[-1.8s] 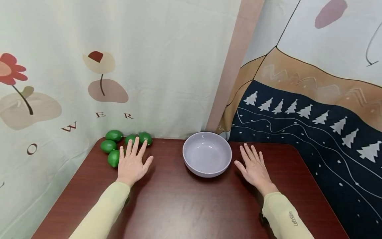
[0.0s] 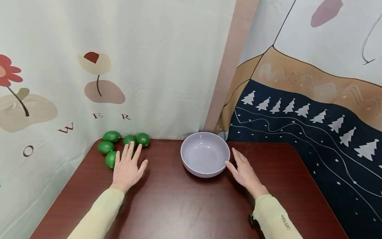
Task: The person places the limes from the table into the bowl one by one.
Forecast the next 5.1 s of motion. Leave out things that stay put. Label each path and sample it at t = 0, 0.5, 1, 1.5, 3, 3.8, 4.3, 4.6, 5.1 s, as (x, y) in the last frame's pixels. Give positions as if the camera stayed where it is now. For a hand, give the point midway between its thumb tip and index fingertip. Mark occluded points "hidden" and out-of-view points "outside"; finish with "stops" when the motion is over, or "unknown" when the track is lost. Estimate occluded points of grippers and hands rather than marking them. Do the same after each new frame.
green lime: (130, 152) (130, 152) (130, 152) (130, 152) (130, 152) (130, 155) (133, 154) (136, 153) (140, 153)
left hand: (138, 153) (134, 154) (125, 156) (124, 157) (125, 156) (127, 155) (130, 154) (132, 153) (136, 154)

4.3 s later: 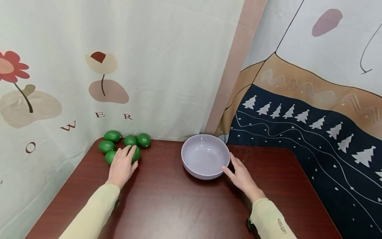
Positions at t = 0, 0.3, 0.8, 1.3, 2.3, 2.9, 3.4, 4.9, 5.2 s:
green lime: (134, 153) (137, 153) (141, 153) (144, 153) (154, 153) (161, 152) (166, 151) (183, 149) (186, 149)
left hand: (130, 154) (133, 153) (137, 154) (140, 154) (151, 153) (157, 152) (162, 152) (178, 148) (182, 149)

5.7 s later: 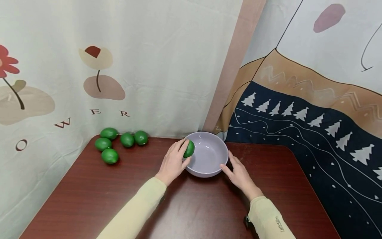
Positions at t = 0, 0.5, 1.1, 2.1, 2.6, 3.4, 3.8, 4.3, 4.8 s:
green lime: (188, 149) (191, 151) (193, 154) (192, 158) (192, 158) stops
left hand: (184, 149) (187, 151) (190, 155) (188, 160) (188, 160) (189, 155) (182, 153) (173, 153) (165, 152)

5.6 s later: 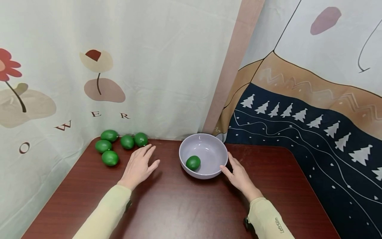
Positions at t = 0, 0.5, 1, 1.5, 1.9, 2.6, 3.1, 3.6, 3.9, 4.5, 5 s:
left hand: (151, 154) (143, 153) (134, 151) (125, 149) (119, 150) (111, 151) (109, 153) (109, 155) (108, 156) (106, 156) (109, 155)

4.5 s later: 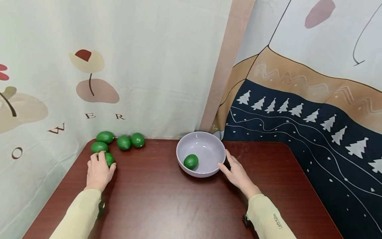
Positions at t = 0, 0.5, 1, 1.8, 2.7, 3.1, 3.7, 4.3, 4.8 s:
green lime: (107, 159) (110, 158) (113, 157) (120, 153) (129, 147) (133, 145) (138, 144) (145, 143) (151, 143)
left hand: (102, 158) (105, 157) (108, 155) (115, 152) (125, 146) (129, 144) (134, 143) (142, 143) (147, 143)

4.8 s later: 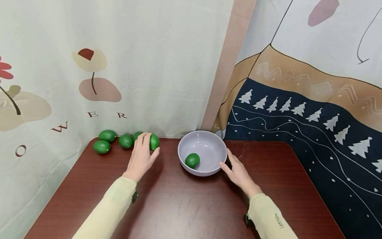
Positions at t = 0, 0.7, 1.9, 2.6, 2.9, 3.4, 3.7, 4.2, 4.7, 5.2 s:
green lime: (153, 142) (160, 142) (172, 145) (177, 148) (179, 149) (184, 152) (187, 153) (193, 156) (198, 159) (200, 161)
left hand: (149, 142) (157, 141) (169, 145) (174, 148) (177, 149) (182, 151) (184, 152) (190, 156) (195, 160) (199, 164)

